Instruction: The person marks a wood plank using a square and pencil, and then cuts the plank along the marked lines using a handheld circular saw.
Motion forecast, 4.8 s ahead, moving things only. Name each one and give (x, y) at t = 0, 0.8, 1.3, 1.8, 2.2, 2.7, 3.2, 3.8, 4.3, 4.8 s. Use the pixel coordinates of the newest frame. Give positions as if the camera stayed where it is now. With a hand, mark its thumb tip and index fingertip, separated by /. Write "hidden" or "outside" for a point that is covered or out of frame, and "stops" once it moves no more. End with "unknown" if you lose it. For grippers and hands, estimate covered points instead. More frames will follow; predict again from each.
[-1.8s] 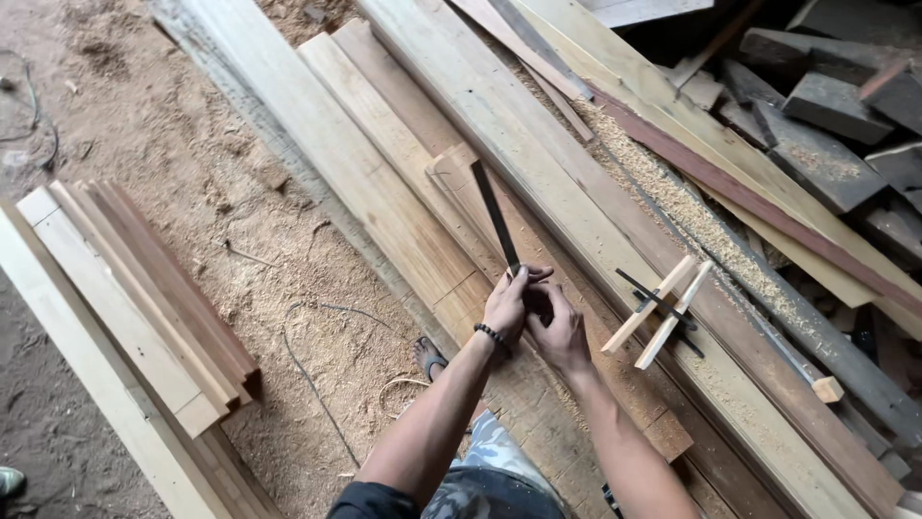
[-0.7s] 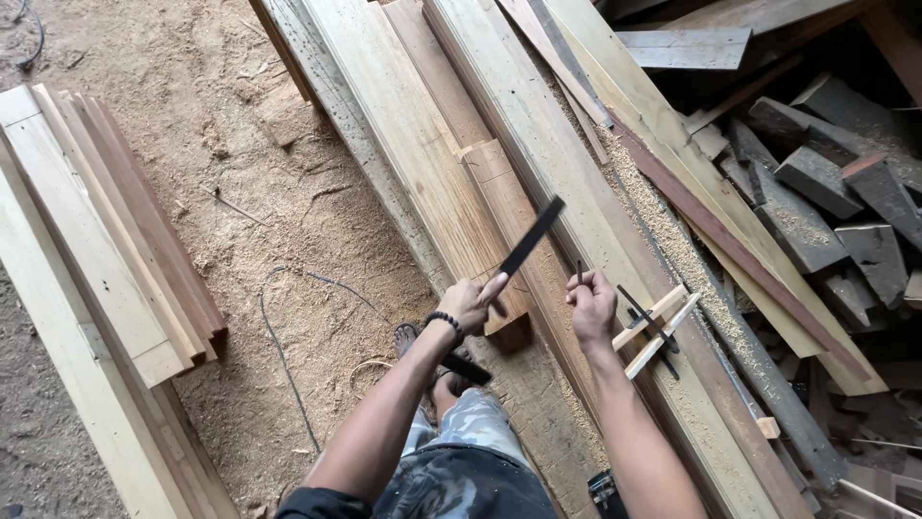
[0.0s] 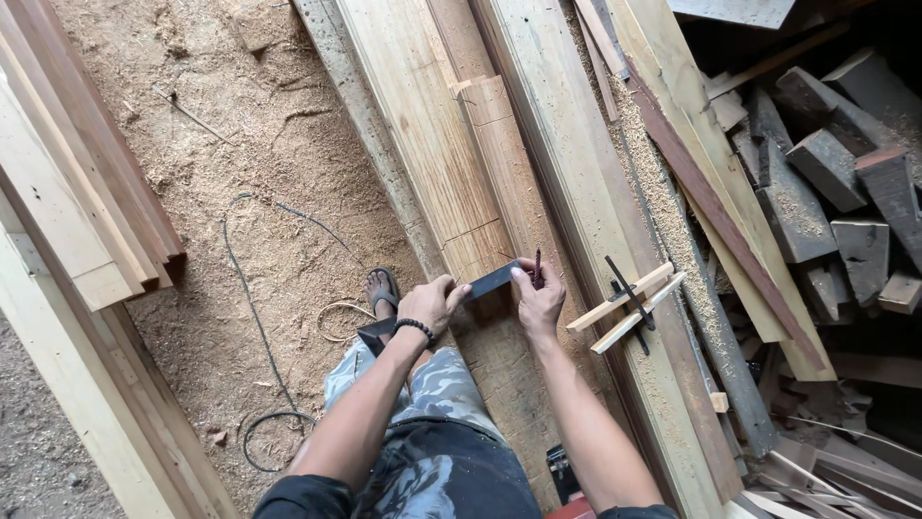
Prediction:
purple pencil: (537, 267) (538, 272) (539, 272) (539, 272) (543, 262) (551, 265) (535, 249) (528, 254) stops
right hand: (513, 270)/(520, 261) (515, 274)/(516, 265) (517, 274)/(516, 263) (517, 274)/(515, 263) (535, 267)/(522, 257) (526, 253)/(523, 247) (500, 259)/(498, 258) stops

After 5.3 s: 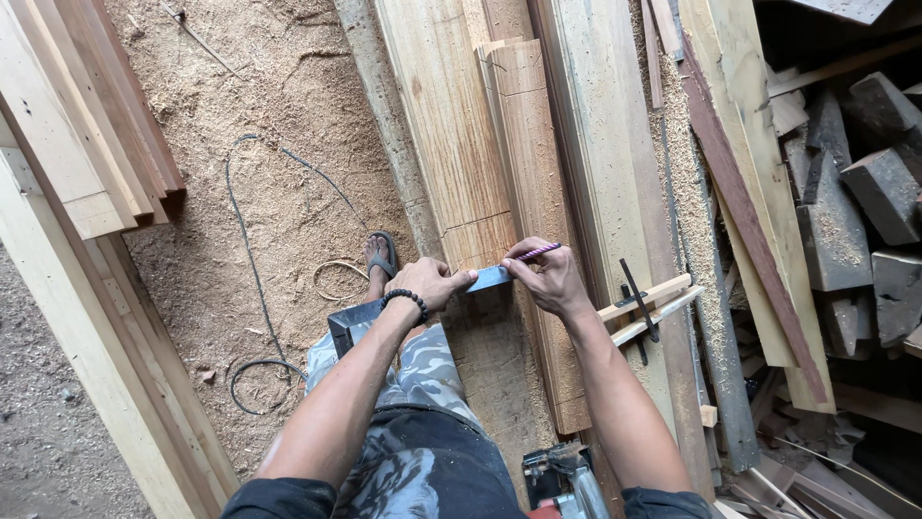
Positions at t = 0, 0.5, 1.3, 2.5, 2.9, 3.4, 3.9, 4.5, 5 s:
metal try square with black handle: (474, 281) (475, 281) (473, 281) (478, 278) (468, 240) (467, 237) (463, 218) stops
purple pencil: (536, 252) (536, 253) (535, 251) (555, 238) (541, 235) (535, 236) (527, 220) (523, 213) (525, 182)
left hand: (472, 276)/(450, 296) (472, 277)/(449, 297) (471, 274)/(449, 296) (473, 273)/(447, 292) (466, 233)/(439, 252) (464, 231)/(438, 251) (459, 210)/(434, 226) stops
right hand: (506, 260)/(505, 262) (506, 262)/(504, 262) (506, 261)/(504, 261) (518, 243)/(514, 253) (524, 236)/(514, 222) (521, 234)/(512, 222) (516, 221)/(510, 204) (513, 211)/(504, 203) (491, 185)/(491, 186)

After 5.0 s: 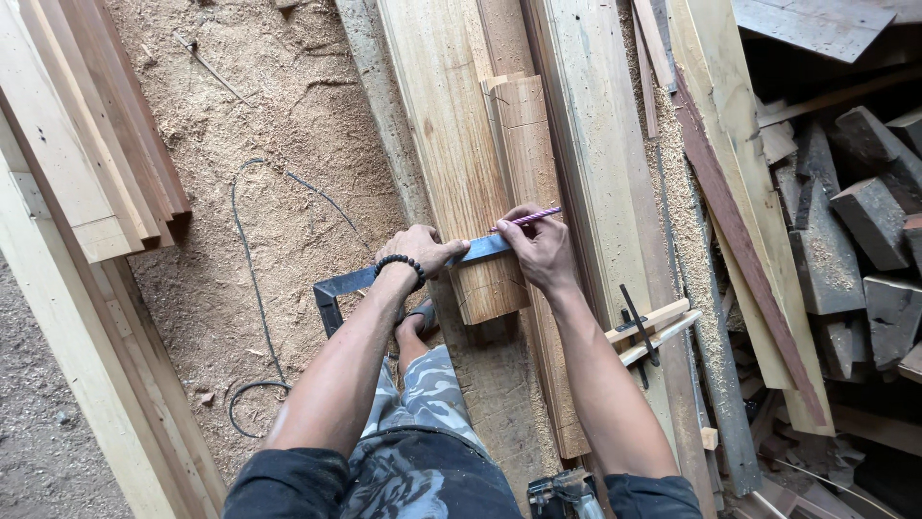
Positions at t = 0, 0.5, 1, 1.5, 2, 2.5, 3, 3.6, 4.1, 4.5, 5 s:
purple pencil: (532, 218) (533, 217) (531, 216) (530, 216) (530, 215) (530, 214) (531, 301) (520, 313) stops
left hand: (462, 243)/(439, 258) (465, 244)/(441, 259) (466, 243)/(443, 259) (468, 243)/(444, 260) (465, 243)/(442, 259) (465, 243)/(441, 258) (462, 214)/(472, 228) (481, 261)/(475, 211) (489, 271)/(476, 217) stops
right hand: (500, 220)/(499, 221) (501, 220)/(501, 225) (500, 220)/(501, 225) (501, 220)/(502, 224) (501, 220)/(502, 223) (501, 220)/(501, 222) (511, 298)/(502, 295) (497, 312)/(492, 321) stops

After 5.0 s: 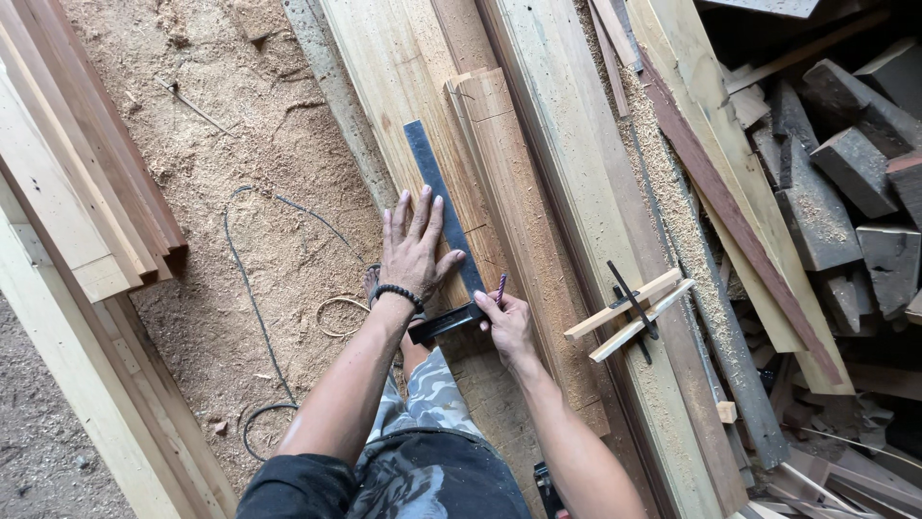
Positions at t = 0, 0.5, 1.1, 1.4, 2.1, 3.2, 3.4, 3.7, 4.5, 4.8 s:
metal try square with black handle: (452, 226) (450, 227) (450, 226) (450, 226) (452, 229) (453, 223) (477, 179) (534, 91) (530, 97) (536, 82)
purple pencil: (501, 290) (501, 290) (501, 290) (501, 290) (500, 279) (505, 294) (527, 262) (510, 169) (509, 149) (509, 142)
left hand: (464, 256)/(441, 201) (464, 254)/(440, 202) (462, 255)/(441, 202) (462, 256)/(441, 202) (467, 263)/(439, 200) (462, 250)/(436, 195) (469, 206)/(458, 168) (456, 147)/(466, 141) (434, 87)/(445, 90) (432, 85)/(449, 84)
right hand: (477, 293)/(477, 304) (477, 294)/(478, 304) (476, 293)/(478, 305) (476, 293)/(477, 305) (491, 288)/(495, 290) (485, 296)/(485, 305) (500, 259)/(497, 262) (480, 163)/(484, 170) (435, 146)/(441, 158) (516, 141)/(500, 134)

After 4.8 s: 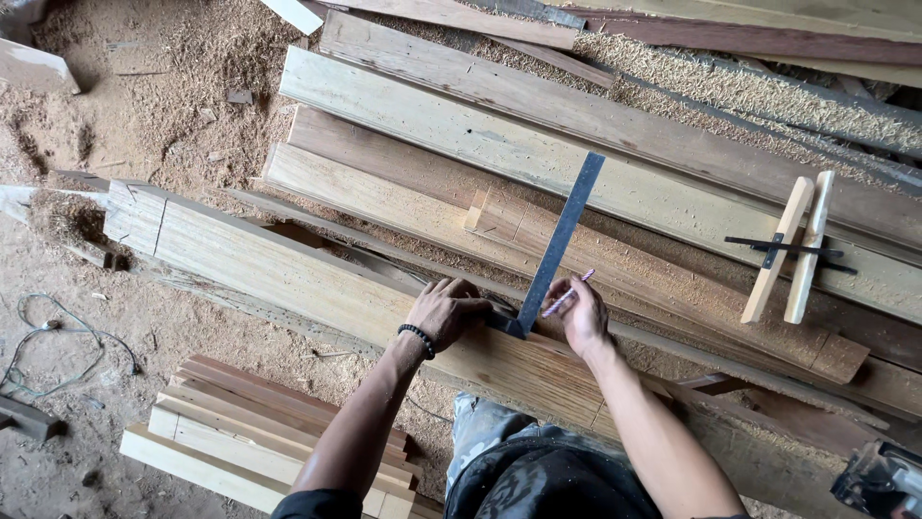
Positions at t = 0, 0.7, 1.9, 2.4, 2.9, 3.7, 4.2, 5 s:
metal try square with black handle: (552, 259) (550, 260) (668, 237) (643, 186) (658, 195) stops
purple pencil: (568, 293) hidden (722, 261) (705, 200) (709, 225) stops
red and grey circular saw: (885, 487) (885, 487) (885, 487) (885, 487) (885, 487) (914, 510) (817, 451) (852, 472)
left hand: (482, 320)/(491, 305) (484, 320)/(489, 304) (643, 360)/(630, 352) (647, 360)/(634, 360) (643, 365)/(633, 367) (782, 481)/(782, 467) outside/(828, 483) outside/(874, 490)
right hand: (568, 278)/(552, 283) (539, 290)/(528, 290) (698, 260)/(705, 274) (702, 208)/(697, 201) (695, 238)/(704, 233) outside outside outside

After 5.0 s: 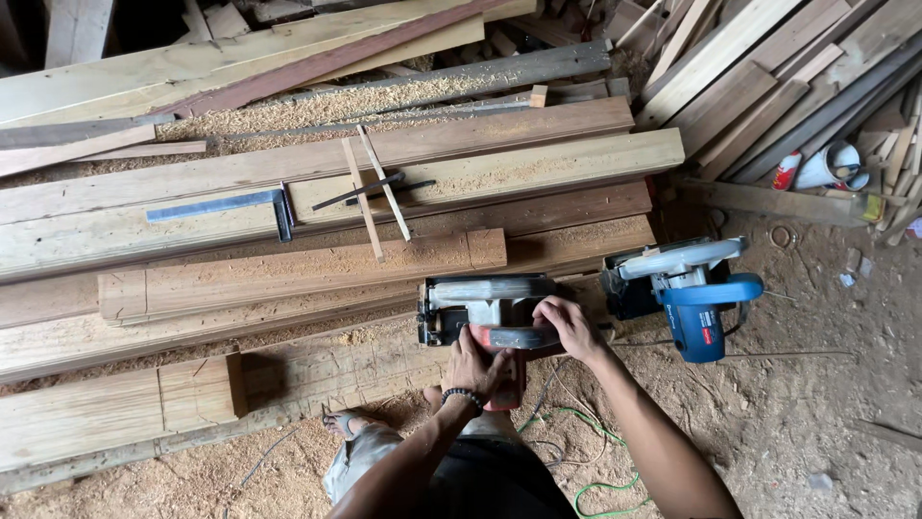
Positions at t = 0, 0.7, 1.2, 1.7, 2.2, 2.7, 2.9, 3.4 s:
red and grey circular saw: (491, 324) (433, 336) (172, 384) outside (25, 433) (54, 429) (35, 428) (34, 428)
left hand: (509, 348)/(465, 326) (426, 345)/(424, 335) (177, 407)/(159, 382) outside (55, 426)/(72, 423) (77, 419)/(86, 426) (68, 422)/(81, 430) (40, 432)/(48, 444)
right hand: (542, 304)/(533, 319) (443, 400)/(424, 361) (179, 453)/(164, 423) outside/(7, 463) (147, 369)/(158, 373) (186, 378)/(178, 366) (143, 385)/(155, 365) (155, 409)/(126, 348)

